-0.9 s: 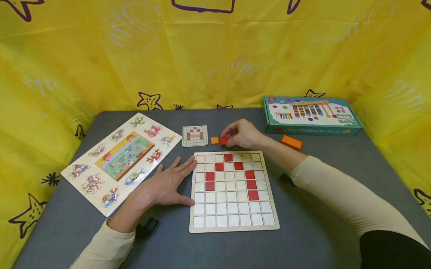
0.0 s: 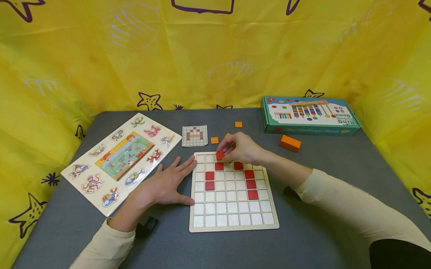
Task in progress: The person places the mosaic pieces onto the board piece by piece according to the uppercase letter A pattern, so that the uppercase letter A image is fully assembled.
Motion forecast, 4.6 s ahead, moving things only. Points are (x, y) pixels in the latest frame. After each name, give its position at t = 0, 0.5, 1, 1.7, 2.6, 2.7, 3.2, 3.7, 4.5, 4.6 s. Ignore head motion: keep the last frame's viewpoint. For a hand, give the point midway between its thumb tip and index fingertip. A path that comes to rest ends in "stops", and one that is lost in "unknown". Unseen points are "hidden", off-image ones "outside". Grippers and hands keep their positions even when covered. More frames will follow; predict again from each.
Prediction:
red square mosaic tile: (220, 155) (217, 165) (215, 175) (212, 187) (210, 196) stops
right hand: (218, 158) (215, 167) (213, 178) (211, 191) (208, 199) (208, 199) (208, 200) (207, 193) (213, 172) (216, 166)

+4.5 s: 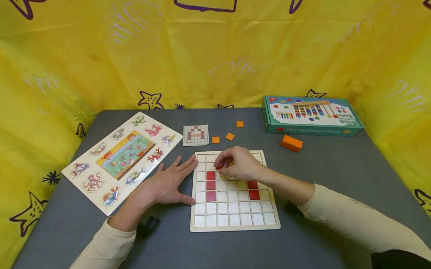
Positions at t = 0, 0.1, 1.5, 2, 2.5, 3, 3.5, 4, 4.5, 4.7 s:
orange square mosaic tile: (240, 124) (240, 124) (239, 123) (239, 124) (239, 124) (240, 124) (240, 125) (236, 129) (233, 136) (232, 139)
right hand: (215, 171) (217, 166) (236, 123) (237, 124) (237, 124) (237, 124) (238, 125) (234, 130) (231, 137) (229, 140)

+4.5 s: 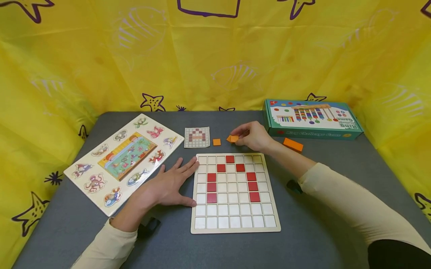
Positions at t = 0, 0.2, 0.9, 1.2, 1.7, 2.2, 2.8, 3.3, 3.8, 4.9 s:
orange square mosaic tile: (234, 138) (233, 141) (231, 152) (230, 156) (228, 163) (226, 171) (224, 178) (224, 183) (222, 186) (222, 187)
right hand: (232, 139) (230, 143) (227, 153) (226, 158) (224, 165) (222, 173) (220, 181) (220, 187) stops

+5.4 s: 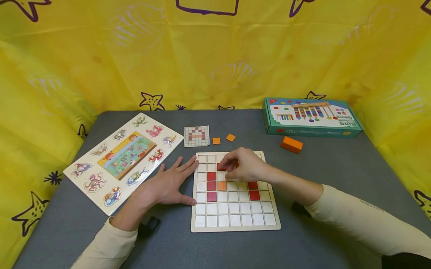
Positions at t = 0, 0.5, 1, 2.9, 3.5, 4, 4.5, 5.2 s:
orange square mosaic tile: (231, 137) (231, 137) (231, 137) (230, 137) (231, 137) (231, 138) (233, 141) (234, 151)
right hand: (220, 175) (225, 158) (229, 143) (228, 138) (229, 137) (230, 139) (231, 143) (232, 154)

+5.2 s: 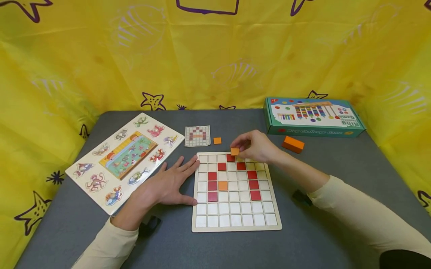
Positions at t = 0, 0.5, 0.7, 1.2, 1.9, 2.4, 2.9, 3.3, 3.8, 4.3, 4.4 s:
orange square mosaic tile: (235, 151) (234, 161) (233, 165) (233, 172) (233, 182) (233, 184) stops
right hand: (233, 154) (232, 163) (231, 167) (232, 175) (232, 185) (232, 188) (233, 188) (232, 189) (232, 188) (229, 177) (228, 175)

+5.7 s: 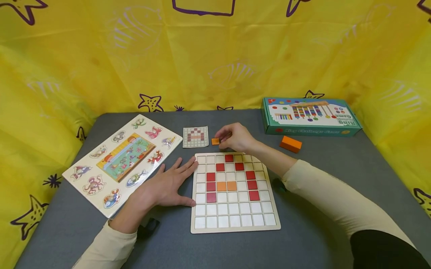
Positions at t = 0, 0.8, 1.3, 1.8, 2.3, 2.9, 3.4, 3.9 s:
orange square mosaic tile: (215, 141) (215, 141) (215, 141) (216, 141) (218, 140) (225, 141) (229, 146) (232, 157)
right hand: (215, 143) (213, 142) (213, 142) (213, 142) (216, 141) (223, 142) (228, 148) (231, 159)

